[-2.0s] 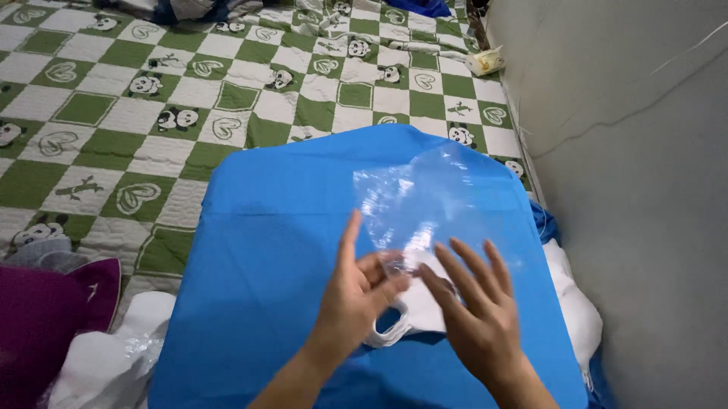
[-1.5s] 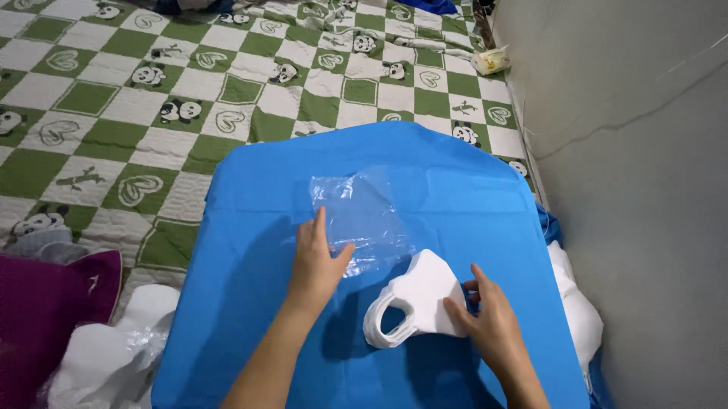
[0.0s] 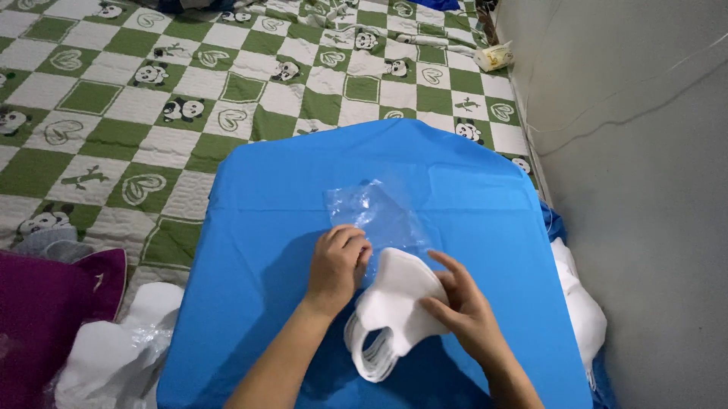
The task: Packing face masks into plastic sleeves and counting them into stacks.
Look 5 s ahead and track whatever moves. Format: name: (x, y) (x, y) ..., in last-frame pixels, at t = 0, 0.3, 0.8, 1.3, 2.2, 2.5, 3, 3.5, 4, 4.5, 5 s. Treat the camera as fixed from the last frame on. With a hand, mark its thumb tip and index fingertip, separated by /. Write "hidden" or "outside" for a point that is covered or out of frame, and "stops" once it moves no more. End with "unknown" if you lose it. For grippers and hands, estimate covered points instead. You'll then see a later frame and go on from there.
clear plastic sleeve: (375, 225) (378, 216) (380, 216) (376, 214) (381, 219) (385, 217) (384, 213) (387, 214) (383, 211) (368, 217) (366, 217)
small stack of white masks: (396, 307) (390, 296) (386, 287) (381, 286) (372, 273) (374, 266) (383, 258) (389, 248) (386, 231) (371, 210) (368, 207)
left hand: (362, 246)/(366, 251) (366, 242)/(366, 239) (377, 256)/(358, 216) (384, 262)/(368, 244) (360, 243)/(354, 245) (351, 248)/(357, 241) (359, 258)/(362, 233) (368, 256)/(370, 243) (375, 259)/(377, 247) (380, 281)/(390, 257) (348, 244)/(328, 210)
right hand: (424, 297)/(431, 252) (415, 285)/(405, 258) (406, 269)/(418, 235) (407, 267)/(406, 254) (405, 274)/(387, 244) (410, 268)/(392, 237) (418, 266)/(383, 231) (423, 260)/(376, 227) (406, 248)/(378, 218) (378, 239)/(370, 204) (409, 277)/(397, 258)

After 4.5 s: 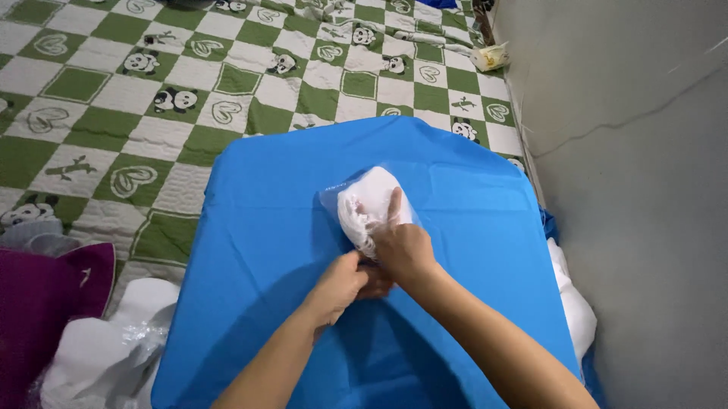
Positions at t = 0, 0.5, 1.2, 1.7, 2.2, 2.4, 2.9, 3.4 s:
clear plastic sleeve: (369, 214) (368, 214) (370, 221) (377, 223) (386, 229) (388, 233) (387, 229) (388, 224)
small stack of white masks: (371, 207) (369, 204) (377, 213) (383, 218) (391, 223) stops
left hand: (381, 278)/(390, 254) (349, 240)/(330, 206) (361, 255)/(361, 216) (362, 251)/(368, 227) (370, 255)/(377, 232) (372, 267)/(374, 250) (377, 267)/(369, 262) (369, 264)/(363, 264)
right hand: (377, 236)/(370, 200) (409, 274)/(397, 255) (383, 247)/(388, 226) (402, 247)/(399, 229) (414, 260)/(408, 237) (416, 293)/(405, 271) (422, 284)/(417, 276) (423, 252)/(423, 250)

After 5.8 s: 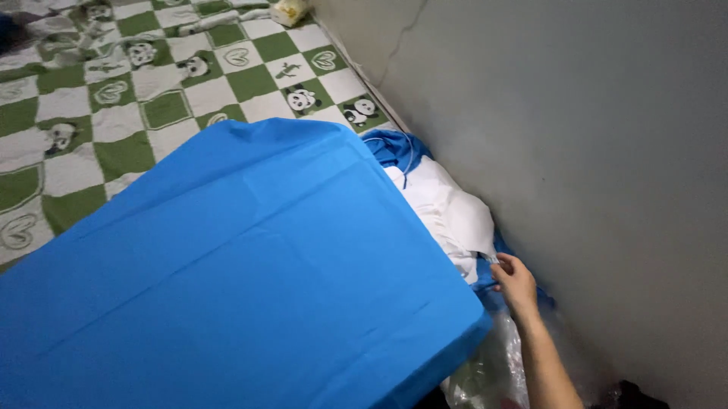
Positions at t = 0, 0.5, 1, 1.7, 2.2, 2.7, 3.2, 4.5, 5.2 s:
thick stack of white masks: (464, 223) (464, 231) (453, 232) (439, 206) (356, 243) (368, 234) (344, 253) stops
white face mask: hidden hidden hidden hidden hidden hidden (295, 242) (241, 301) (241, 299)
right hand: (491, 266)/(498, 257) (447, 242)/(474, 229) (437, 241)/(466, 228) (469, 214)/(464, 181) (378, 224)/(368, 203) (377, 215)/(375, 189) (328, 250)/(322, 244) (286, 271)/(275, 252) (365, 227)/(383, 195)

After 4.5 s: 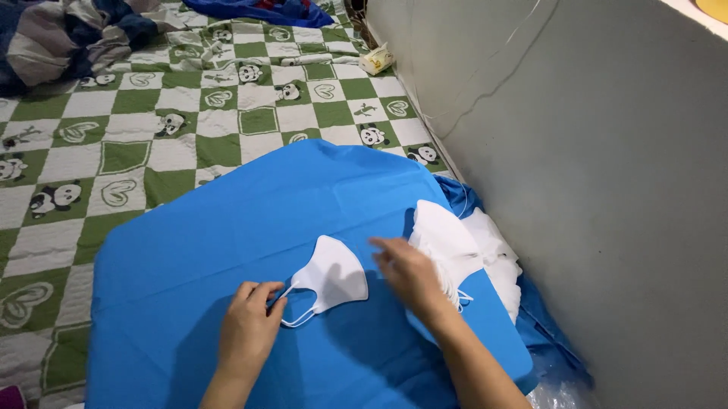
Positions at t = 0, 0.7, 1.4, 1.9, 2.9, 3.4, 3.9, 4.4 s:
white face mask: hidden hidden (438, 227) (434, 230) (316, 279) (314, 279) (350, 261) (350, 261)
right hand: (380, 256)/(374, 238) (446, 238)/(465, 214) (446, 239)/(460, 215) (457, 234)/(468, 218) (364, 268)/(356, 248) (360, 274)/(351, 261) (447, 241)/(463, 221) (444, 241)/(460, 215)

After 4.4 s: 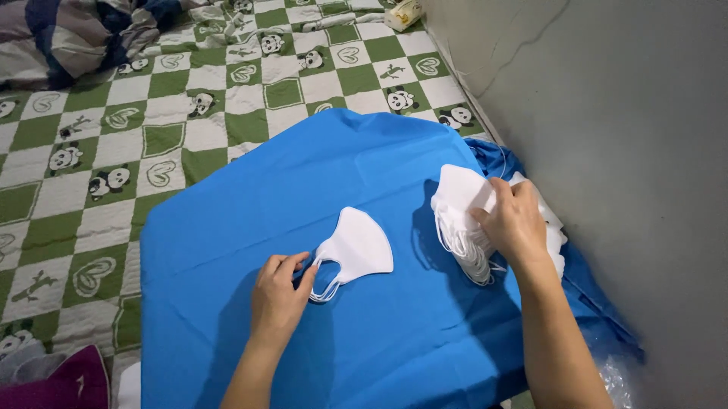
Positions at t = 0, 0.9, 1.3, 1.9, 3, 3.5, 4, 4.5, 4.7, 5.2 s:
white face mask: (466, 197) (465, 198) (356, 253) (359, 243) (356, 246) (359, 244) (359, 244) (359, 244) (359, 244) hidden
white face mask: hidden hidden hidden hidden (476, 203) (470, 200) (469, 199) (470, 198) (471, 196) (360, 251)
left hand: (313, 268)/(307, 253) (313, 266)/(306, 250) (338, 284)/(326, 246) (313, 266)/(314, 252) (308, 270)/(311, 256) (314, 265)/(307, 251) (313, 263)/(307, 251) (314, 265)/(307, 252) (315, 265)/(308, 252) (337, 279)/(316, 236)
right hand: (474, 211)/(493, 181) (480, 202)/(480, 199) (391, 253)/(385, 253) (390, 239)/(381, 217) (385, 244)/(376, 232) (481, 207)/(492, 181) (479, 214)/(492, 177) (480, 215)/(490, 181) (490, 202)/(497, 194) (402, 248)/(392, 230)

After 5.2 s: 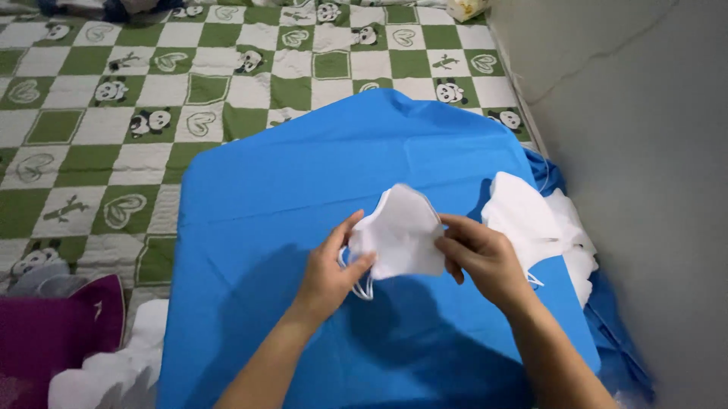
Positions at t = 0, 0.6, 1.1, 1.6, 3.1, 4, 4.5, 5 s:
white face mask: hidden hidden (522, 210) (515, 208) (392, 230) stops
left hand: (372, 258)/(358, 212) (350, 243)/(348, 226) (343, 244)/(345, 232) (351, 240)/(345, 227) (347, 242)/(349, 226) (350, 239)/(345, 222) stops
right hand: (444, 241)/(437, 221) (424, 235)/(416, 212) (422, 236)/(413, 223) (524, 221)/(549, 192) (425, 235)/(420, 209) (489, 215)/(496, 190) (520, 218)/(539, 193) (542, 205)/(540, 196)

